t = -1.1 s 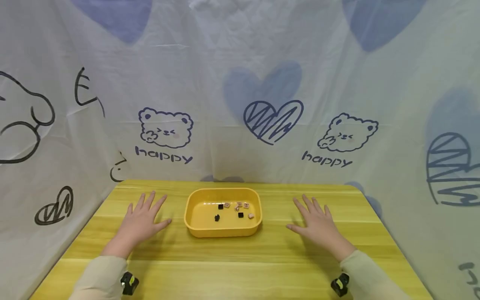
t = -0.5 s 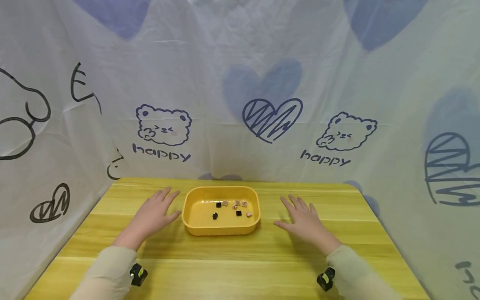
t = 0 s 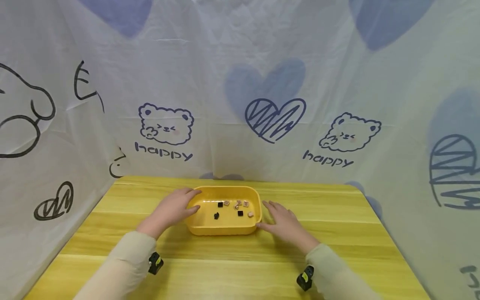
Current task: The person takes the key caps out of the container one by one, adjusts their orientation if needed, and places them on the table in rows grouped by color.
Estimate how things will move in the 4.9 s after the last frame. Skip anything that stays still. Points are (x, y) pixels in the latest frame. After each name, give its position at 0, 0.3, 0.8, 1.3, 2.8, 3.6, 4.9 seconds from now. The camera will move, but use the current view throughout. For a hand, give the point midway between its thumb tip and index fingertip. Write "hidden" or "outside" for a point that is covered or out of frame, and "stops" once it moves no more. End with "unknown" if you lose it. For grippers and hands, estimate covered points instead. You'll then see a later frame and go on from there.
black keycap: (216, 216) (216, 216) (216, 216) (216, 216) (232, 216) (247, 231) (248, 250)
left hand: (201, 197) (210, 201) (218, 209) (219, 212) (232, 213) (247, 228) (247, 247)

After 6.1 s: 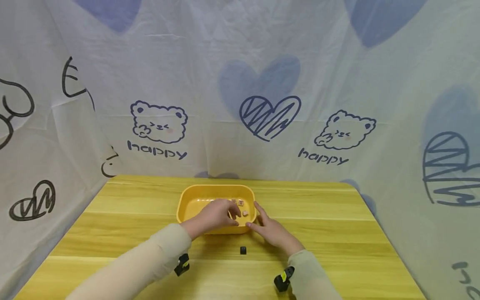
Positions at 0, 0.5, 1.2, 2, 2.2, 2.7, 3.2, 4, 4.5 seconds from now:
black keycap: (235, 212) (235, 212) (235, 212) (235, 214) (237, 214) (239, 215) (240, 219) (236, 236) (236, 249)
left hand: (238, 217) (234, 210) (236, 210) (235, 214) (237, 214) (241, 213) (241, 216) (236, 234) (235, 245)

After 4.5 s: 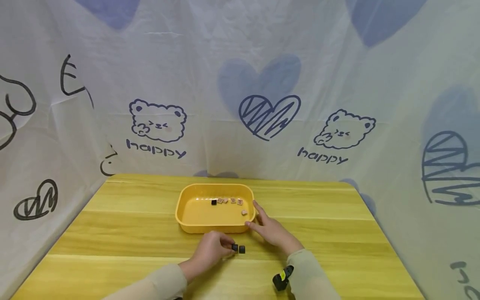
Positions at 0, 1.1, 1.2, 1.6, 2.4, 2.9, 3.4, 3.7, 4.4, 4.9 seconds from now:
left hand: (234, 244) (234, 246) (234, 246) (235, 246) (235, 246) (237, 240) (231, 215) (227, 204) (216, 204) (218, 205)

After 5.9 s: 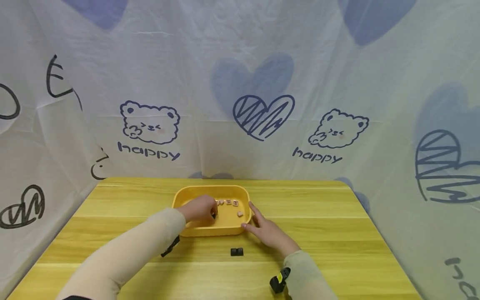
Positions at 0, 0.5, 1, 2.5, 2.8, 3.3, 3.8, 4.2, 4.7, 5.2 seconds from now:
black keycap: (214, 215) (220, 211) (227, 220) (225, 252) stops
left hand: (214, 214) (221, 210) (229, 219) (224, 248) (225, 248) (226, 249) (228, 232) (213, 216) (208, 222) (226, 221)

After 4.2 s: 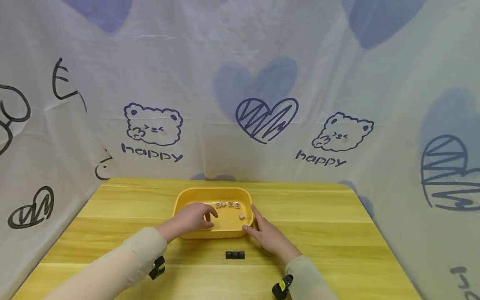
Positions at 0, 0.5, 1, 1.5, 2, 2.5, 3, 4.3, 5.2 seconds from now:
black keycap: hidden hidden hidden hidden hidden (232, 220) (231, 216) (219, 250) (222, 254)
left hand: (215, 218) (210, 224) (228, 223) (238, 224) (240, 224) (234, 218) (233, 214) (220, 246) (222, 250)

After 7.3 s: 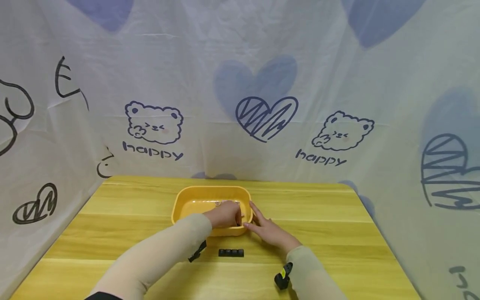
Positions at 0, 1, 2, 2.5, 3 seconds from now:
black keycap: hidden (229, 222) (214, 248) (214, 251) (215, 252)
left hand: (238, 220) (229, 218) (215, 245) stops

